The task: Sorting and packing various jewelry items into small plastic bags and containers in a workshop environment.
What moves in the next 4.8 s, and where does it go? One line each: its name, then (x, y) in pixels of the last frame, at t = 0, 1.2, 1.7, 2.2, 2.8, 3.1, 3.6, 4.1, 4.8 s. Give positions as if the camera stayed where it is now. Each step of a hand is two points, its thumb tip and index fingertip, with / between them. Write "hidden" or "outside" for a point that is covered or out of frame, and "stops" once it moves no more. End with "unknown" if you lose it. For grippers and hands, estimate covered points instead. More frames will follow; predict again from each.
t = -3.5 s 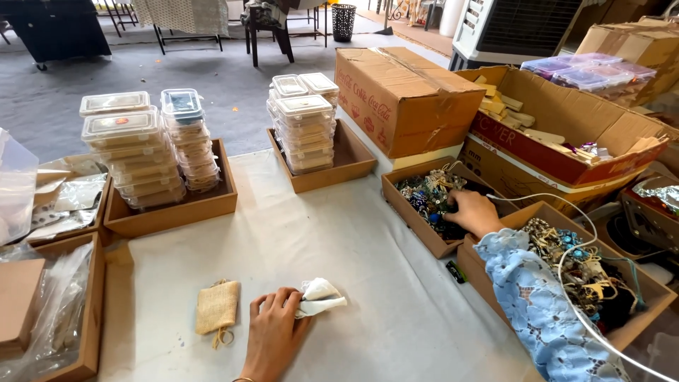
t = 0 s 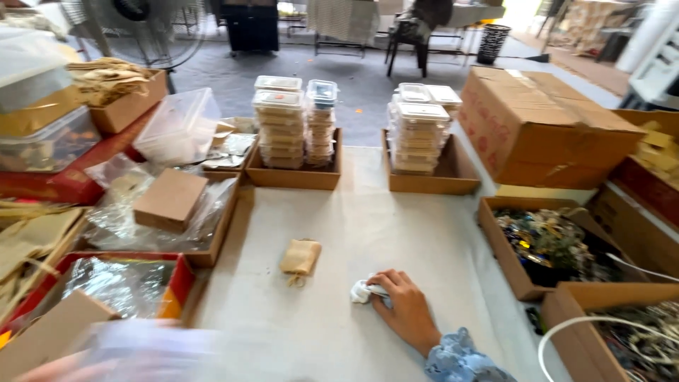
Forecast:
white wiping cloth: (367, 291) (415, 258) (381, 275) (395, 286) (390, 309) (389, 307) (384, 276) (375, 284) (375, 273)
small clear hinged plastic box with red sticker: hidden (384, 260) (371, 259) (363, 264) (367, 280) (372, 266) (368, 265) (364, 267) (371, 265)
right hand: (375, 298)/(370, 284) (419, 263)/(426, 255) (393, 286)/(379, 268) (398, 289)/(391, 276) (393, 299)/(390, 294) (393, 295)/(389, 289) (384, 279)/(378, 272) (375, 287)/(371, 287) (365, 280)/(378, 281)

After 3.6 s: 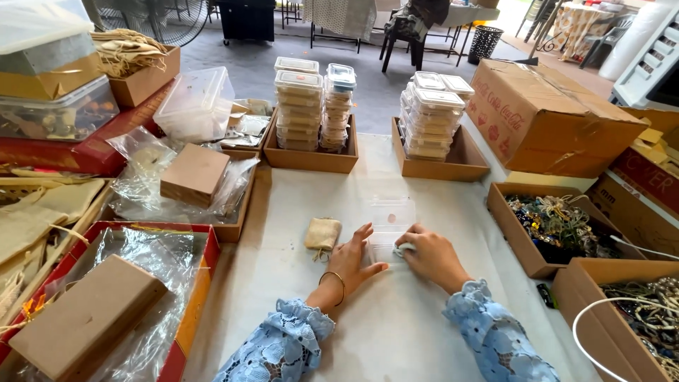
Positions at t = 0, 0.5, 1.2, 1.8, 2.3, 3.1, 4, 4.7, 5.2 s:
white wiping cloth: (404, 249) (395, 256) (397, 246) (392, 252) (393, 253) (394, 251) (390, 249) (383, 251) (395, 252)
right hand: (405, 252)/(398, 245) (396, 258)/(391, 259) (387, 251)/(398, 254) (383, 257)/(391, 251) (384, 258)/(392, 251) (383, 257)/(390, 250) (382, 255)/(389, 249) (371, 260)/(377, 247) (376, 261)/(387, 259)

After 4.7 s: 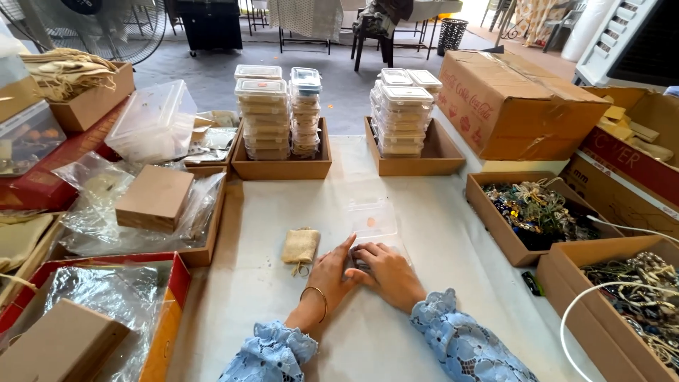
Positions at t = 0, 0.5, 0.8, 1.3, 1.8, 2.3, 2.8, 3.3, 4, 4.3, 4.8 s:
white wiping cloth: (361, 261) (374, 260) (381, 260) (366, 262) (361, 264) (379, 258) (362, 265) (376, 260) stops
right hand: (350, 272)/(355, 257) (355, 272)/(366, 268) (362, 273)/(377, 259) (358, 272)/(361, 267) (354, 277)/(357, 262) (360, 270)/(386, 257) (347, 280)/(362, 268) (360, 268)/(373, 254) (364, 266)/(370, 265) (361, 271)/(381, 265) (362, 271)/(375, 258)

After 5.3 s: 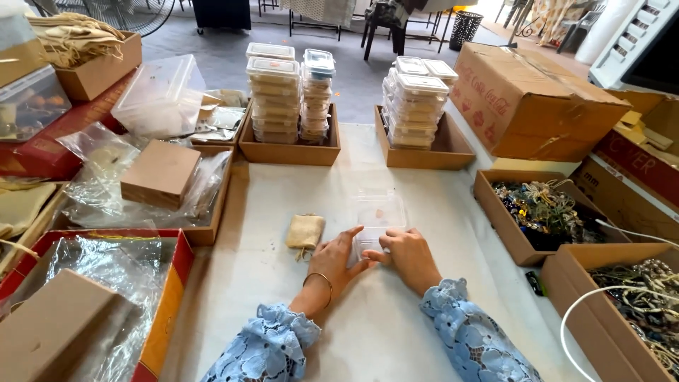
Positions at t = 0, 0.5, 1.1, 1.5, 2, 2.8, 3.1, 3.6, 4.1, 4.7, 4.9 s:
small beige burlap drawstring pouch: (304, 231) (304, 231) (304, 231) (304, 231) (304, 231) (304, 231) (304, 231) (307, 229) (340, 228) (378, 228) (385, 229)
white wiping cloth: (386, 250) (387, 246) (378, 252) (392, 248) (388, 247) (416, 223) (452, 226) stops
left hand: (370, 263)/(358, 225) (371, 263)/(355, 224) (368, 265)/(355, 226) (373, 264)/(355, 227) (374, 264)/(356, 225) (374, 266)/(356, 228) (374, 266)/(356, 227) (323, 243)/(315, 217) (325, 229)/(319, 208) (381, 239)/(370, 210) (376, 239)/(379, 218)
right hand: (365, 254)/(386, 253) (371, 258)/(385, 242) (364, 257)/(370, 258) (373, 259)/(391, 251) (392, 243)/(388, 238) (425, 224)/(411, 217) (395, 236)/(394, 219) (374, 251)/(377, 222) (379, 234)/(372, 215) (393, 227)/(391, 216) (391, 229)/(391, 213)

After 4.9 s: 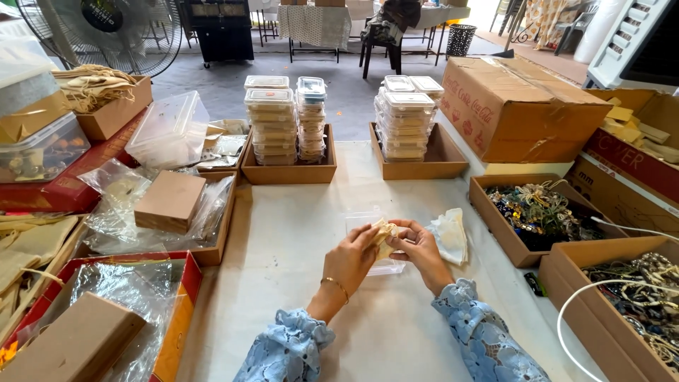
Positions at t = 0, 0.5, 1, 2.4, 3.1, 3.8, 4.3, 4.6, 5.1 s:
small beige burlap drawstring pouch: (383, 238) (379, 246) (376, 246) (379, 259) (384, 255) stops
small clear hinged plastic box with red sticker: (380, 255) (380, 255) (380, 255) (371, 243) (374, 239) (372, 239) (376, 244) (380, 249) (380, 248)
left hand: (374, 247)/(377, 227) (384, 261)/(378, 234) (367, 240)/(367, 234) (371, 254)/(367, 252) (386, 266)/(376, 263) (360, 245)/(328, 222) (364, 255)/(339, 218) (347, 230)/(350, 228) (358, 244)/(355, 232)
right hand: (390, 237)/(390, 222) (393, 237)/(386, 232) (387, 239)/(387, 233) (387, 250)/(389, 245) (393, 247)/(392, 240) (398, 245)/(401, 228) (399, 241)/(395, 225) (408, 241)/(399, 232) (402, 245)/(395, 233)

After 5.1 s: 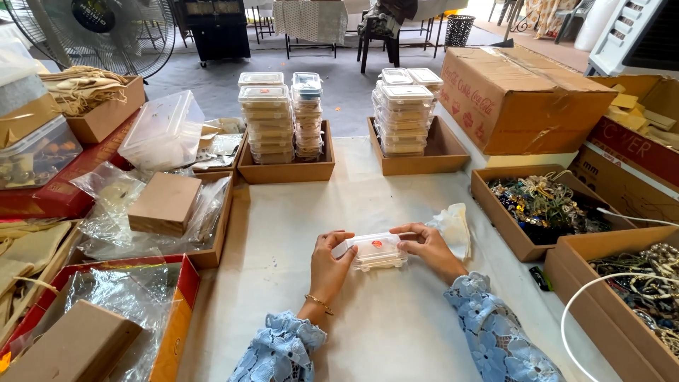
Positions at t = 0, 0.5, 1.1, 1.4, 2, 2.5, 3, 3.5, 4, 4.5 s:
white wiping cloth: (453, 229) (453, 229) (453, 229) (453, 229) (453, 229) (436, 232) (396, 232) (384, 231) (379, 240) (380, 234)
left hand: (355, 246)/(352, 235) (358, 251)/(363, 243) (373, 270)/(363, 242) (372, 271)/(365, 235) (372, 276)/(365, 238) (373, 276)/(354, 225) (375, 282)/(352, 226) (373, 279)/(345, 224) stops
right hand: (401, 246)/(393, 233) (398, 249)/(383, 243) (400, 248)/(384, 244) (398, 248)/(384, 245) (396, 247)/(384, 241) (425, 248)/(437, 222) (399, 241)/(391, 221) (388, 249)/(379, 231) (389, 258)/(374, 238) (393, 256)/(376, 236)

